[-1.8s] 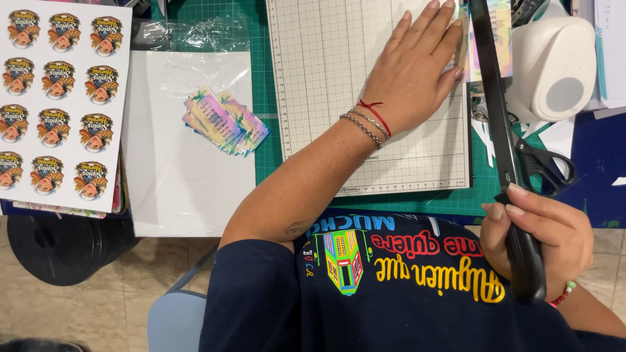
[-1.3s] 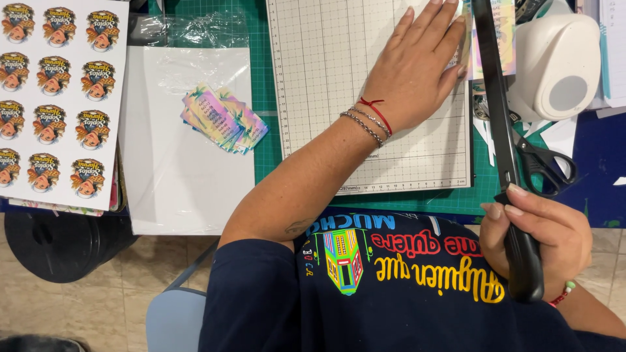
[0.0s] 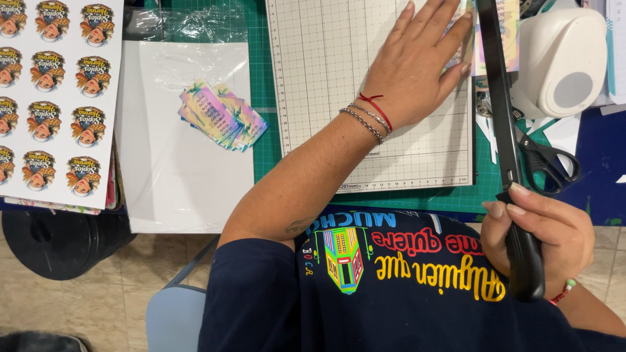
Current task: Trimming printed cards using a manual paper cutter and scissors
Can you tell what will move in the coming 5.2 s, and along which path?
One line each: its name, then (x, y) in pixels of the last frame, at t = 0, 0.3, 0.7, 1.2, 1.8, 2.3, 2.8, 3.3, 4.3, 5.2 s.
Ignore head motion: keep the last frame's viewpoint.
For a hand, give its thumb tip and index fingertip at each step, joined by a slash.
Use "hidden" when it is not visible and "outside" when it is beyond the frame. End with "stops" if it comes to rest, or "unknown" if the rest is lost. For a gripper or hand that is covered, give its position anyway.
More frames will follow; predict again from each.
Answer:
black paper cutter blade arm: (508, 161) (508, 161) (508, 162) (486, 156) (515, 168) (509, 164) (512, 164) (508, 165) (488, 161) (483, 161)
pastel printed card: (463, 41) (463, 41) (462, 39) (460, 46) (460, 43) (458, 45) (458, 47) (458, 46) (461, 43) (393, 91)
left hand: (465, 63)/(470, 18) (465, 63)/(469, 18) (463, 64)/(470, 18) (469, 65)/(471, 17) (467, 68)/(473, 15) (466, 68)/(472, 19) (467, 69)/(472, 19) (467, 67)/(472, 19) (469, 67)/(471, 20) (401, 155)/(362, 67)
right hand: (501, 199)/(518, 214) (501, 199)/(518, 214) (502, 198)/(518, 214) (470, 199)/(488, 212) (510, 198)/(531, 216) (502, 199)/(521, 217) (504, 198)/(523, 217) (501, 199)/(520, 217) (469, 200)/(492, 215) (497, 88)/(498, 55)

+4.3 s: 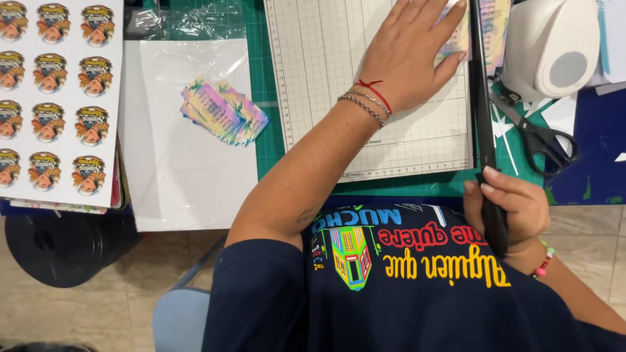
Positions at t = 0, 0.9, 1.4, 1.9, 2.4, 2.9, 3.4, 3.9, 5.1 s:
pastel printed card: (454, 33) (389, 80) (398, 150) (207, 112) stops
pastel printed card: (493, 29) (490, 14) (496, 2) (446, 63) (426, 108) (391, 71) (414, 101) (435, 70) (345, 88)
pastel printed card: hidden hidden hidden hidden (438, 65) (463, 108) (441, 121) (459, 96) (441, 52)
left hand: (462, 55)/(462, 8) (400, 142)/(359, 55) (385, 190)/(387, 193) (276, 140)/(267, 110) (422, 117)/(426, 94) (371, 91)/(387, 74) (389, 118)/(406, 101) (361, 148)/(351, 123) (448, 62)/(440, 52)
right hand: (469, 184)/(492, 197) (490, 74)/(490, 42) (512, 32)/(509, 28) (495, 87)/(478, 70) (435, 163)/(459, 105) (469, 103)/(494, 48) (457, 118)/(458, 103) (469, 93)/(472, 84) (471, 209)/(489, 174)

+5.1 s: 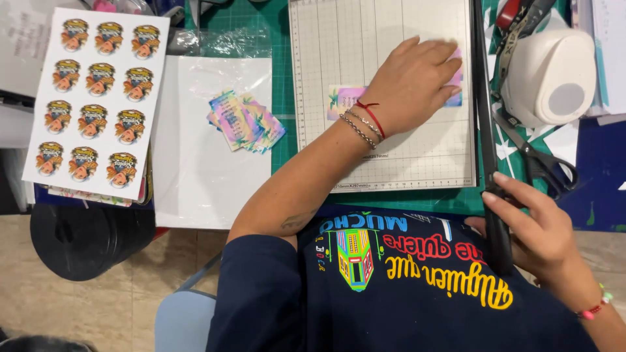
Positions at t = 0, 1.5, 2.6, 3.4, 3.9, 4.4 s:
black paper cutter blade arm: (487, 152) (498, 157) (500, 154) (492, 154) (484, 162) (475, 153)
pastel printed card: (450, 76) (460, 70) (459, 70) (459, 72) (456, 76) (400, 188)
left hand: (456, 85)/(449, 76) (463, 91)/(467, 60) (462, 91)/(467, 58) (463, 92)/(468, 58) (463, 101)/(465, 69) (393, 210)/(404, 207)
right hand: (475, 225)/(493, 192) (494, 207)/(513, 203) (495, 209)/(517, 202) (484, 206)/(506, 200) (462, 201)/(489, 202) (519, 178)/(516, 161)

